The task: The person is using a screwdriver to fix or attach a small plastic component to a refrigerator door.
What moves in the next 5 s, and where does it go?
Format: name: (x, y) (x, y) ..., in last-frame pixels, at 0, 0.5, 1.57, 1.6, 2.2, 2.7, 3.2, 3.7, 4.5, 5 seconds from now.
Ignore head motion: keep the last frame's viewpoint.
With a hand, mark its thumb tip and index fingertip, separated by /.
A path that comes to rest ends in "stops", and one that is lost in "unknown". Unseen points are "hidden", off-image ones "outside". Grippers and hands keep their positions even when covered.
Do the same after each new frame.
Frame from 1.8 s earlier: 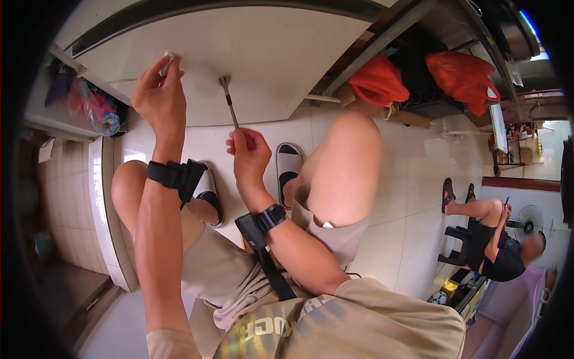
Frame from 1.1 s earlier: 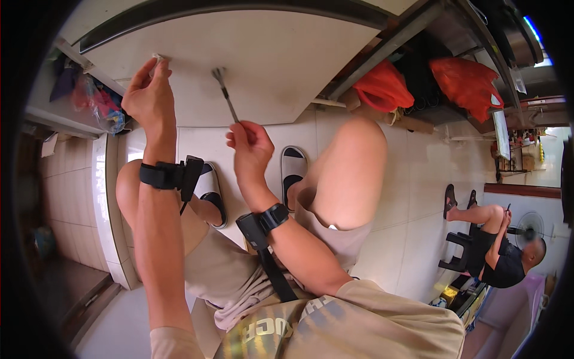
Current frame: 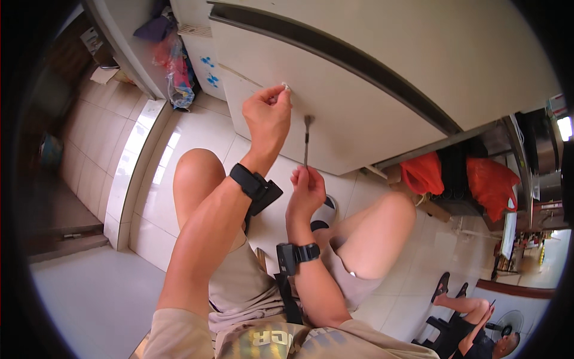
thin metal tool with flared head: (307, 141) (294, 123) (282, 97) (281, 101) (309, 111) (333, 134) (350, 130) (373, 138) (365, 145) (320, 152)
small white piece: (285, 86) (257, 70) (229, 65) (231, 65) (240, 57) (270, 70) (292, 81) (301, 86) (314, 98) (308, 97)
left hand: (285, 89)/(283, 89) (259, 73)/(259, 74) (228, 65)/(229, 65) (230, 64)/(231, 64) (239, 60)/(239, 61) (270, 72)/(271, 73) (295, 87)/(293, 86) (303, 95)/(301, 91) (312, 107)/(311, 103) (309, 106)/(308, 102)
right hand: (302, 166)/(305, 163) (294, 152)/(297, 149) (289, 127)/(290, 123) (289, 126)/(289, 122) (306, 141)/(308, 137) (324, 163)/(325, 160) (338, 160)/(340, 156) (352, 167)/(355, 162) (343, 166)/(341, 161) (313, 170)/(313, 166)

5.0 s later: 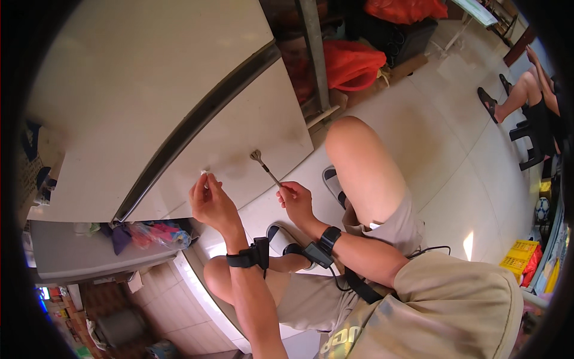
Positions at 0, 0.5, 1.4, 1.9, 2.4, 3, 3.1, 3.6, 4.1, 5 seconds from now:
thin metal tool with flared head: (267, 170) (249, 176) (258, 165) (258, 174) (223, 180) (248, 169) (252, 171) (263, 168) (245, 167) (270, 169)
small white piece: (205, 172) (213, 164) (211, 168) (190, 180) (176, 191) (179, 186) (179, 187) (208, 172) (206, 174) (218, 164)
left hand: (211, 175)/(209, 173) (219, 170)/(217, 166) (215, 173)/(213, 170) (195, 182)/(191, 180) (182, 192)/(180, 192) (184, 187)/(183, 188) (184, 187)/(183, 187) (211, 173)/(209, 173) (209, 176)/(206, 176) (222, 168)/(219, 166)
right hand: (279, 185)/(276, 182) (270, 191)/(268, 189) (274, 185)/(271, 181) (272, 192)/(270, 188) (254, 199)/(251, 197) (264, 189)/(261, 187) (268, 190)/(265, 190) (272, 191)/(269, 196) (262, 189)/(261, 193) (281, 187)/(278, 192)

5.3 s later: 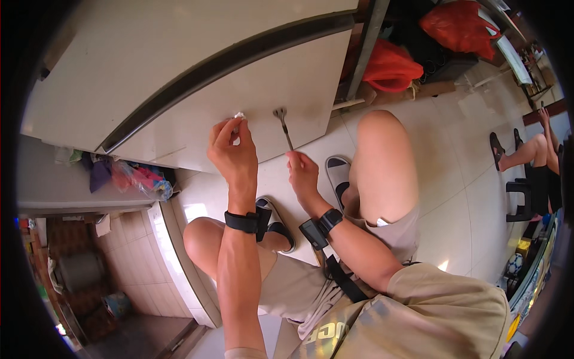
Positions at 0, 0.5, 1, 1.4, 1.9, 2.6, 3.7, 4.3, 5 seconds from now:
thin metal tool with flared head: (285, 130) (290, 145) (286, 132) (294, 131) (308, 126) (268, 132) (296, 130) (275, 116) (284, 134)
small white piece: (239, 116) (255, 126) (252, 124) (265, 123) (270, 118) (239, 114) (239, 109) (232, 110) (238, 109)
left hand: (242, 122)/(240, 119) (259, 133)/(260, 126) (256, 131)/(257, 126) (267, 130)/(268, 125) (273, 129)/(275, 123) (242, 122)/(242, 117) (242, 115)/(242, 111) (237, 115)/(236, 112) (240, 117)/(241, 112)
right hand: (290, 153)/(284, 156) (293, 161)/(289, 165) (292, 156)/(287, 158) (297, 154)/(291, 156) (309, 145)/(303, 147) (282, 155)/(278, 160) (295, 151)/(289, 155) (285, 147)/(280, 150) (289, 158)/(284, 162)

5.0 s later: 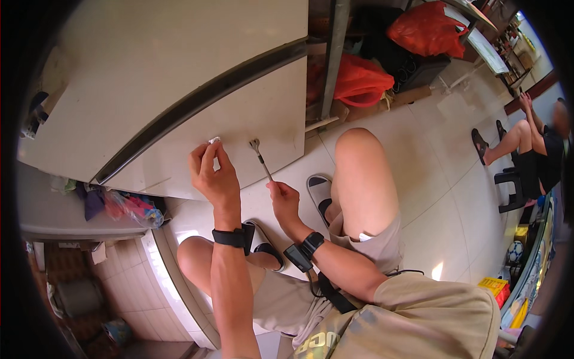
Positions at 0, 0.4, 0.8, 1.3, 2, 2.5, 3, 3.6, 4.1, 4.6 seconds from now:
thin metal tool with flared head: (262, 160) (266, 155) (255, 147) (254, 150) (273, 126) (272, 144) (269, 159) (255, 159) (259, 156) (257, 162)
small white piece: (214, 140) (223, 139) (217, 146) (223, 149) (227, 140) (241, 140) (238, 140) (228, 144) (226, 145) (210, 142)
left hand: (217, 147)/(217, 143) (226, 146)/(226, 143) (220, 151)/(221, 149) (227, 154)/(227, 151) (230, 146)/(230, 143) (241, 146)/(242, 143) (238, 147)/(239, 144) (229, 151)/(231, 147) (226, 151)/(226, 149) (211, 150)/(211, 147)
right hand: (268, 182)/(264, 186) (272, 177)/(267, 181) (266, 169)/(262, 173) (267, 172)/(262, 177) (281, 155)/(274, 160) (279, 169)/(272, 175) (275, 178)/(271, 183) (267, 181)/(263, 185) (265, 181)/(261, 189) (265, 183)/(262, 189)

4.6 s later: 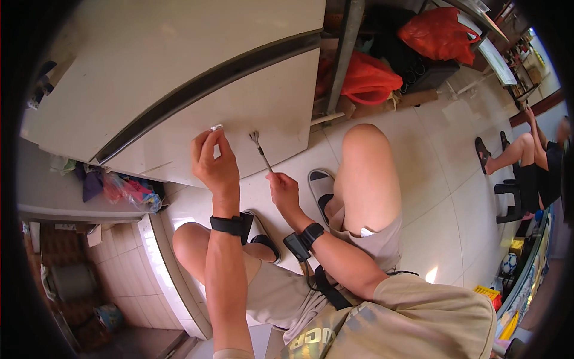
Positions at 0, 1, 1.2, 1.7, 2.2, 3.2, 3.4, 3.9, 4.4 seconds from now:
thin metal tool with flared head: (262, 152) (269, 147) (266, 148) (264, 153) (239, 153) (268, 192) (264, 195) (282, 163) (295, 137)
small white piece: (217, 127) (230, 130) (217, 127) (218, 133) (211, 144) (214, 184) (218, 194) (229, 150) hidden
left hand: (217, 135)/(218, 132) (235, 136)/(235, 132) (220, 134)/(220, 130) (224, 139)/(224, 135) (215, 149)/(215, 145) (215, 188)/(215, 186) (219, 198)/(218, 195) (232, 156)/(231, 152) (280, 134)/(282, 126)
right hand: (269, 173)/(265, 179) (274, 172)/(268, 176) (274, 168)/(268, 172) (271, 173)/(267, 177) (257, 174)/(256, 177) (275, 209)/(275, 211) (271, 210)/(270, 215) (282, 183)/(279, 185) (292, 158)/(286, 159)

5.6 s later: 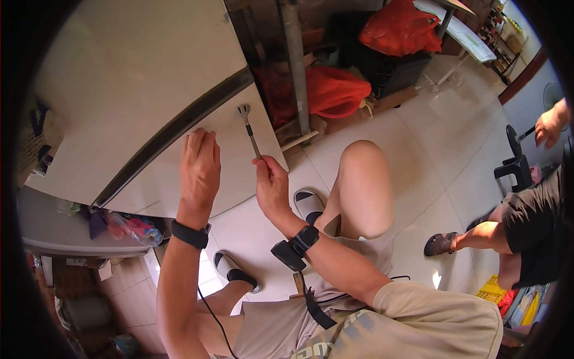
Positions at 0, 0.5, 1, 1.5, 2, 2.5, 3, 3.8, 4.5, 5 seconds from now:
thin metal tool with flared head: (250, 132) (246, 157) (226, 157) (203, 165) (196, 182) (176, 199) (150, 203) (218, 176) (233, 152) (241, 159)
small white piece: hidden hidden (191, 167) (176, 178) (148, 194) (125, 209) (122, 207) (149, 180) (173, 161) (164, 167)
left hand: (212, 145)/(213, 133) (208, 168)/(210, 157) (195, 173)/(194, 166) (178, 184)/(177, 180) (154, 198)/(151, 196) (126, 210)/(125, 210) (122, 208)/(121, 207) (153, 184)/(150, 182) (179, 165)/(175, 165) (170, 170)/(166, 169)
right hand: (261, 163)/(255, 164) (257, 178)/(252, 179) (244, 181)/(241, 180) (229, 188)/(226, 187) (220, 198)/(220, 198) (199, 211)/(199, 210) (174, 212)/(174, 210) (237, 197)/(236, 197) (248, 178)/(242, 179) (254, 180)/(249, 183)

